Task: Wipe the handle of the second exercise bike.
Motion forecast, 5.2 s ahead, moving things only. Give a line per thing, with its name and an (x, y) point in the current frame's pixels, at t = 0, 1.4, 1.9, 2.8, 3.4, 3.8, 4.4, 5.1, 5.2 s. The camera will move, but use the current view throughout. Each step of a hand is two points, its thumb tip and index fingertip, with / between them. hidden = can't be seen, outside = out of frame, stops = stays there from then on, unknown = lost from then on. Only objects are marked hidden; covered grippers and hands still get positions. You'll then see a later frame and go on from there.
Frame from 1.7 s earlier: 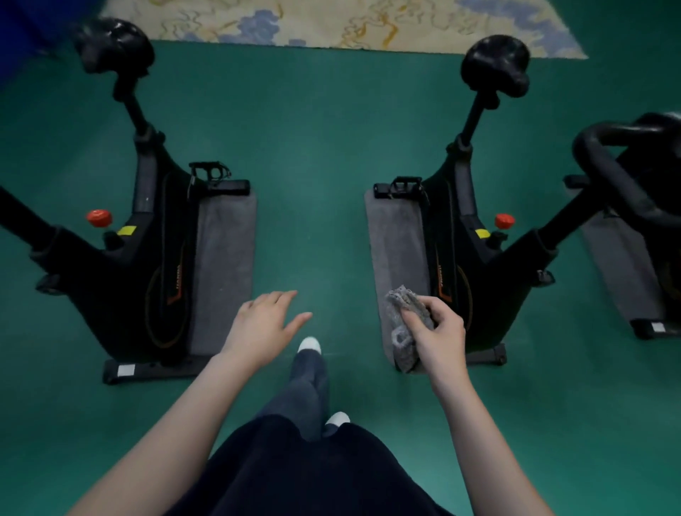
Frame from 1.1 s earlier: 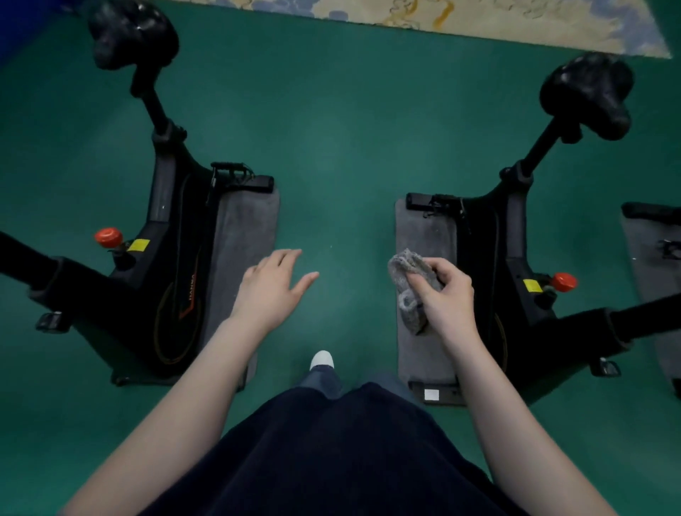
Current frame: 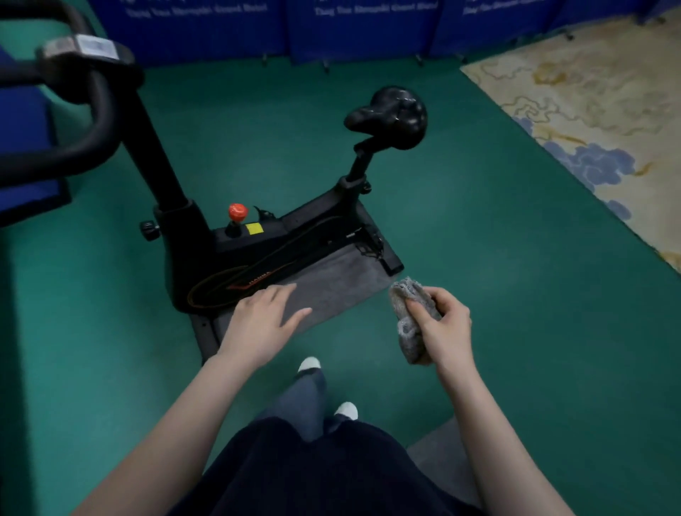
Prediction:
gray cleaning cloth: (411, 317) (166, 68) (46, 58) outside outside outside outside outside outside
left hand: (308, 307)/(294, 279) (145, 216)/(111, 231) (77, 220)/(29, 246) outside outside outside outside outside outside
right hand: (408, 301)/(411, 294) (154, 68)/(144, 55) (30, 60)/(7, 47) outside outside outside outside outside outside

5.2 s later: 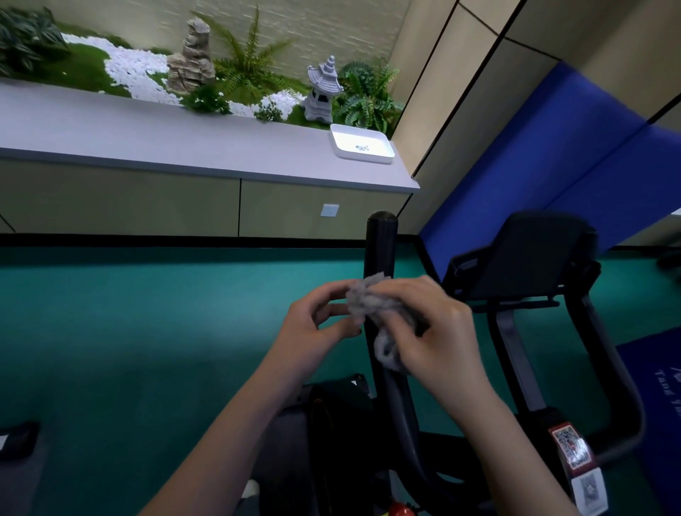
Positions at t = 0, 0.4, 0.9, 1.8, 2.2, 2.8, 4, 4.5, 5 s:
gray cleaning cloth: (383, 316) (402, 229) (401, 253) (415, 350) (363, 236) (342, 275) (435, 375) (441, 370) (447, 418)
left hand: (359, 324)/(363, 288) (360, 320)/(362, 286) (359, 321)/(363, 285) (374, 317)/(367, 282) (377, 321)/(369, 297) (379, 342)/(369, 314) (360, 311)/(352, 277) (374, 336)/(380, 302) (373, 334)/(382, 301)
right hand: (384, 305)/(370, 290) (412, 212)/(407, 195) (400, 248)/(390, 234) (404, 337)/(397, 322) (360, 232)/(340, 218) (347, 270)/(342, 265) (430, 368)/(417, 346) (432, 358)/(428, 347) (428, 404)/(424, 404)

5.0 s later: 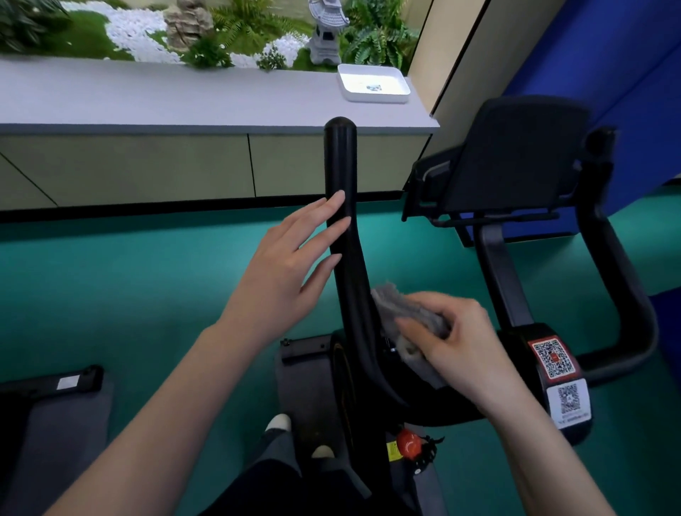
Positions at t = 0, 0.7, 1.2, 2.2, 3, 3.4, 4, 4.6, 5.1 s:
gray cleaning cloth: (412, 330) (403, 376) (377, 283) (416, 353) (368, 355) (407, 388) (398, 354) (477, 383) (461, 439)
left hand: (334, 251)/(344, 218) (335, 257)/(345, 224) (343, 274)/(346, 239) (348, 273)/(352, 249) (365, 290)/(367, 272) (367, 289)/(368, 273) (376, 315)/(378, 302) (376, 315)/(376, 308) (372, 310)/(377, 307)
right hand: (394, 318)/(387, 318) (396, 374)/(370, 356) (366, 265)/(349, 262) (395, 341)/(401, 339) (390, 371)/(369, 329) (420, 411)/(408, 361) (416, 359)/(398, 334) (504, 416)/(479, 370) (470, 453)/(483, 431)

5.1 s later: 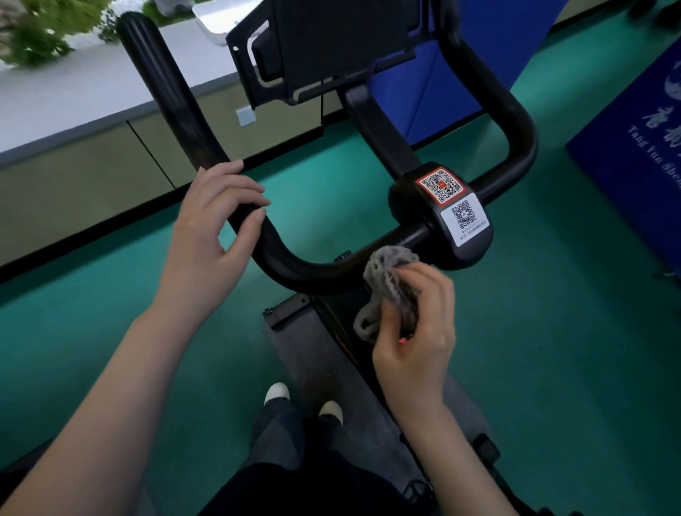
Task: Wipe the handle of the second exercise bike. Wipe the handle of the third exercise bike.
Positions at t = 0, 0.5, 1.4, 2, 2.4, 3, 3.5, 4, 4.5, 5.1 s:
gray cleaning cloth: (385, 288) (386, 294) (307, 316) (231, 309) (173, 337) (131, 478) outside outside outside hidden
left hand: (256, 207)/(265, 205) (258, 207)/(264, 206) (257, 211)/(260, 209) (170, 227)/(188, 211) (102, 322)/(104, 288) outside outside outside outside unknown
right hand: (398, 296)/(399, 272) (388, 287)/(406, 279) (310, 315)/(325, 314) (238, 302)/(244, 289) (176, 323)/(169, 309) (118, 474)/(103, 469) outside outside unknown

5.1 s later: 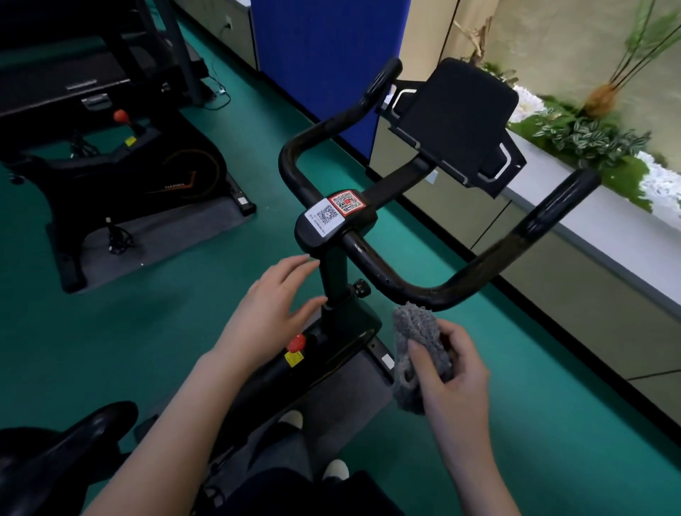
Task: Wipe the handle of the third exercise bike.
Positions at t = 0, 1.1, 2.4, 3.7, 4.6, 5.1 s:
gray cleaning cloth: (418, 352) (384, 272) (405, 270) (349, 272) (325, 278) (396, 331)
left hand: (324, 297)/(317, 259) (336, 225)/(343, 199) (344, 252)/(357, 206) (334, 211)/(355, 205) (337, 214)/(356, 205) (339, 215)/(355, 203)
right hand: (409, 341)/(413, 329) (388, 265)/(394, 252) (403, 256)/(400, 256) (356, 283)/(363, 273) (343, 265)/(343, 259) (403, 320)/(410, 310)

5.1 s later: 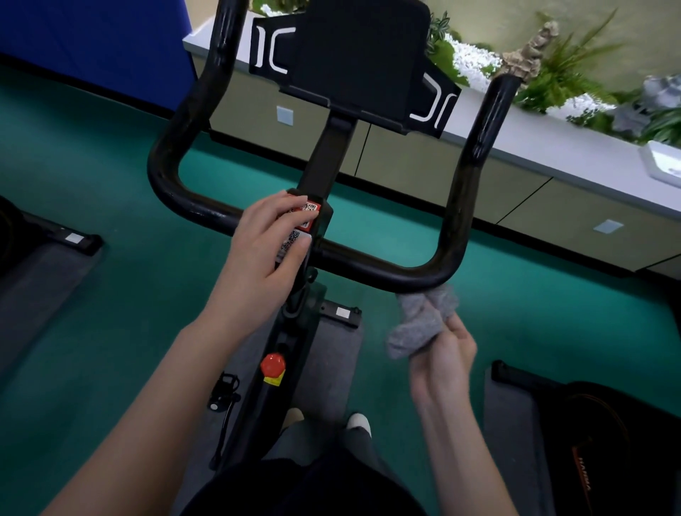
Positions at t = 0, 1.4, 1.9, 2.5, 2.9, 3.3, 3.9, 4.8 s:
gray cleaning cloth: (422, 319) (433, 254) (439, 244) (478, 259) (452, 290) (455, 244) (450, 226) (445, 175)
left hand: (306, 235)/(313, 209) (391, 288)/(385, 263) (395, 286)/(382, 263) (392, 286)/(381, 264) (389, 290)/(381, 265) (446, 274)/(413, 263) (468, 262)/(435, 251) (474, 260)/(439, 250)
right hand: (421, 305)/(425, 292) (457, 256)/(425, 237) (455, 235)/(429, 235) (492, 276)/(487, 238) (458, 284)/(466, 281) (476, 249)/(451, 224) (473, 217)/(438, 216) (464, 160)/(437, 164)

